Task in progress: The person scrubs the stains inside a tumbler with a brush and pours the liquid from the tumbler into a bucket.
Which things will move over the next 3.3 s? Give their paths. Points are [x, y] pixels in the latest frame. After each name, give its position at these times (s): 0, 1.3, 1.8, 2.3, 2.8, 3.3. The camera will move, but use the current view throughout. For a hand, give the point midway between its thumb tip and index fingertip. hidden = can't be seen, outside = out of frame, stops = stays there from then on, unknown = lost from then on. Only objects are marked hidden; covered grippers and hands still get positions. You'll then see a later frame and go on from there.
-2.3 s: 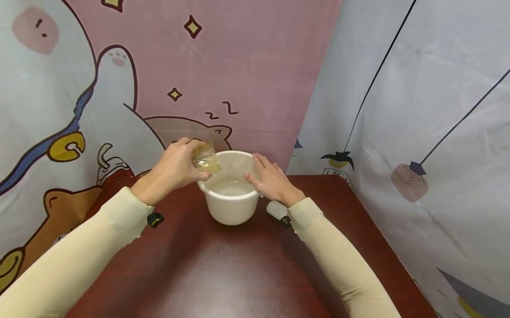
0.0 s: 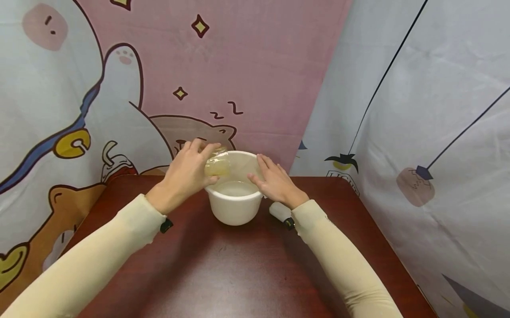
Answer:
amber glass tumbler: [216, 164] [204, 182] [205, 202] [210, 220] [214, 233] [215, 240]
left hand: [223, 162] [212, 182] [212, 203] [216, 222] [221, 234] [222, 241]

